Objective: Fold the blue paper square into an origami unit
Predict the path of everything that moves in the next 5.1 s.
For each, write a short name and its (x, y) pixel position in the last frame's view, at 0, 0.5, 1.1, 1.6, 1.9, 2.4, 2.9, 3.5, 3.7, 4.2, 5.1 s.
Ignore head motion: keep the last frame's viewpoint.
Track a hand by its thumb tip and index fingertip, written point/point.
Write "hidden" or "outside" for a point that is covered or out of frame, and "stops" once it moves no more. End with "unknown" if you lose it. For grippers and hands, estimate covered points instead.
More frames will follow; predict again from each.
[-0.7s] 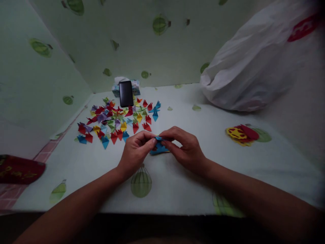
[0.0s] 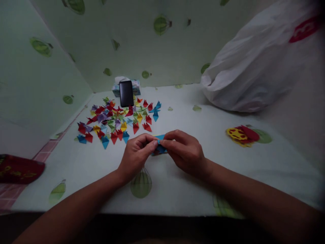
left hand: (161, 142)/(159, 144) (158, 141)/(161, 143) (157, 142)/(160, 141) (156, 140)/(159, 140) (157, 140)/(159, 140) (155, 139)/(154, 139) (157, 140)/(154, 141) (158, 138)/(157, 144) (159, 138)/(157, 144) (158, 138)/(156, 145) (159, 142)/(159, 142)
right hand: (166, 144)/(158, 145) (165, 147)/(159, 148) (162, 142)/(161, 141) (163, 140)/(161, 142) (163, 141)/(161, 143) (166, 135)/(161, 140) (162, 136)/(165, 143) (161, 140)/(164, 146) (161, 141)/(164, 147) (160, 141)/(164, 148) (163, 140)/(167, 145)

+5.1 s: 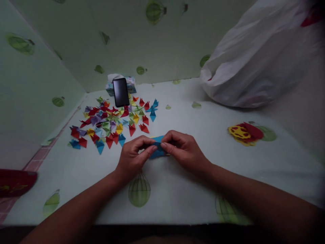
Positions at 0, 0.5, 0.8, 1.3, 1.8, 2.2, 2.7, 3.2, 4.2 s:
folded blue origami paper: (158, 145) (158, 145) (159, 147) (160, 151) (161, 154) (159, 151) (160, 144) (157, 144) (158, 143)

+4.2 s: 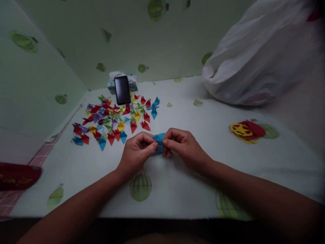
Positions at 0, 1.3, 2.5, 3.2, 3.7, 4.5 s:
left hand: (160, 145)/(154, 146) (157, 142)/(150, 144) (157, 140)/(147, 138) (160, 142)/(154, 138) (161, 142)/(155, 143) (160, 140)/(156, 148)
right hand: (160, 142)/(167, 145) (160, 139)/(163, 146) (157, 142)/(165, 145) (159, 139)/(166, 146) (157, 141)/(165, 147) (157, 145)/(164, 151)

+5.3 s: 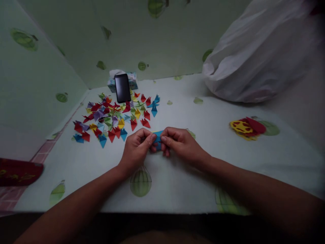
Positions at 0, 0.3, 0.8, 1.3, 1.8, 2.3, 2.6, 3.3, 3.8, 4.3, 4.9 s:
left hand: (158, 135)/(154, 142) (159, 134)/(156, 141) (159, 135)/(156, 136) (160, 136)/(156, 139) (161, 137)/(156, 139) (161, 138)/(156, 137) (160, 137)/(157, 137) (161, 138)/(156, 138) (165, 143)/(159, 137) (160, 138)/(155, 131) (159, 137)/(154, 130)
right hand: (158, 139)/(163, 145) (163, 132)/(167, 139) (161, 136)/(165, 138) (161, 137)/(163, 140) (161, 137)/(163, 140) (160, 139)/(164, 142) (161, 139)/(164, 142) (161, 137)/(162, 142) (162, 135)/(166, 142) (161, 133)/(167, 139) (160, 136)/(164, 141)

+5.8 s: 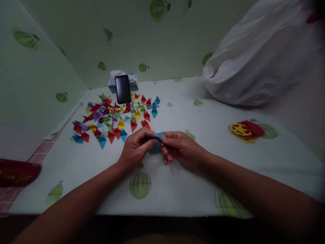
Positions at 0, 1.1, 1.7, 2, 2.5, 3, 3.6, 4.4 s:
left hand: (159, 140)/(157, 140) (157, 137)/(153, 130) (161, 140)/(154, 136) (160, 140)/(155, 138) (160, 141)/(154, 140) (159, 141)/(153, 141) (156, 135)/(151, 127) (163, 142)/(158, 145)

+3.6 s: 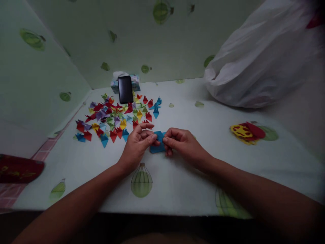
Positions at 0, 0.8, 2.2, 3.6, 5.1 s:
left hand: (158, 135)/(153, 126) (164, 142)/(159, 145) (161, 138)/(159, 142) (163, 142)/(160, 145) (162, 140)/(158, 135)
right hand: (161, 140)/(168, 144) (164, 136)/(167, 143) (163, 136)/(167, 143) (160, 139)/(165, 142) (163, 139)/(165, 137)

